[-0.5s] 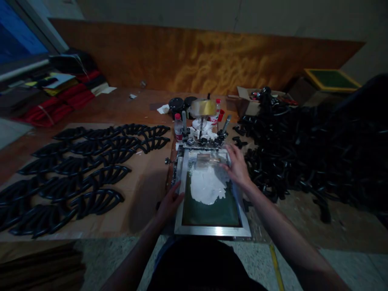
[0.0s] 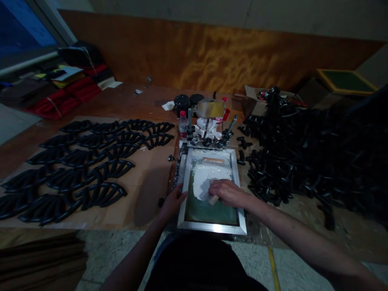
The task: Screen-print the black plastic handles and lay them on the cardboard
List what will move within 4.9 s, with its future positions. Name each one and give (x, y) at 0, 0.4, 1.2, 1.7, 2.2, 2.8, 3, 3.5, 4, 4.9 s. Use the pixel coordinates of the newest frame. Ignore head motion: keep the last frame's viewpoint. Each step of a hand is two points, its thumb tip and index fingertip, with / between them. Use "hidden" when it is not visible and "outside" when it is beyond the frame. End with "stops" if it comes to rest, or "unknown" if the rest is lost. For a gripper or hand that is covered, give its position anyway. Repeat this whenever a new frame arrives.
aluminium screen-printing frame: (211, 188) (211, 188) (229, 160) (229, 160) (235, 159) (216, 190) (211, 187) (211, 188) (214, 190) (231, 161)
small squeegee: (210, 193) (209, 188) (211, 135) (211, 135) (211, 135) (211, 135) (211, 135) (209, 188) (204, 161) (207, 136)
black plastic handle: hidden hidden (206, 185) (154, 180) (156, 180) (159, 182) stops
black plastic handle: hidden hidden hidden (252, 188) (206, 182) hidden hidden hidden hidden (159, 180)
right hand: (214, 194)/(210, 196) (210, 192)/(203, 189) (209, 190)/(209, 186) (256, 191)/(256, 186) (206, 187)/(198, 182) (239, 168)/(238, 164) (215, 163)/(213, 151) (214, 194)/(209, 195) (209, 161)/(206, 148) (232, 196)/(224, 192)

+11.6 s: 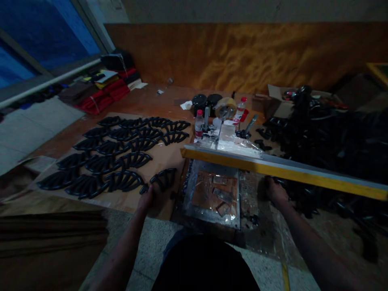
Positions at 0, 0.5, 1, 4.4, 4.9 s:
aluminium screen-printing frame: (249, 158) (249, 158) (224, 190) (203, 173) (203, 173)
black plastic handle: (269, 183) (215, 186) hidden hidden hidden
white wiping cloth: hidden hidden hidden (246, 131) (265, 161)
left hand: (159, 183)/(157, 186) (182, 149)/(188, 154) (195, 187)/(193, 177) unknown
right hand: (269, 188)/(268, 181) (220, 190)/(214, 186) (251, 166)/(251, 158) (248, 130)/(245, 134) (267, 161)/(264, 163)

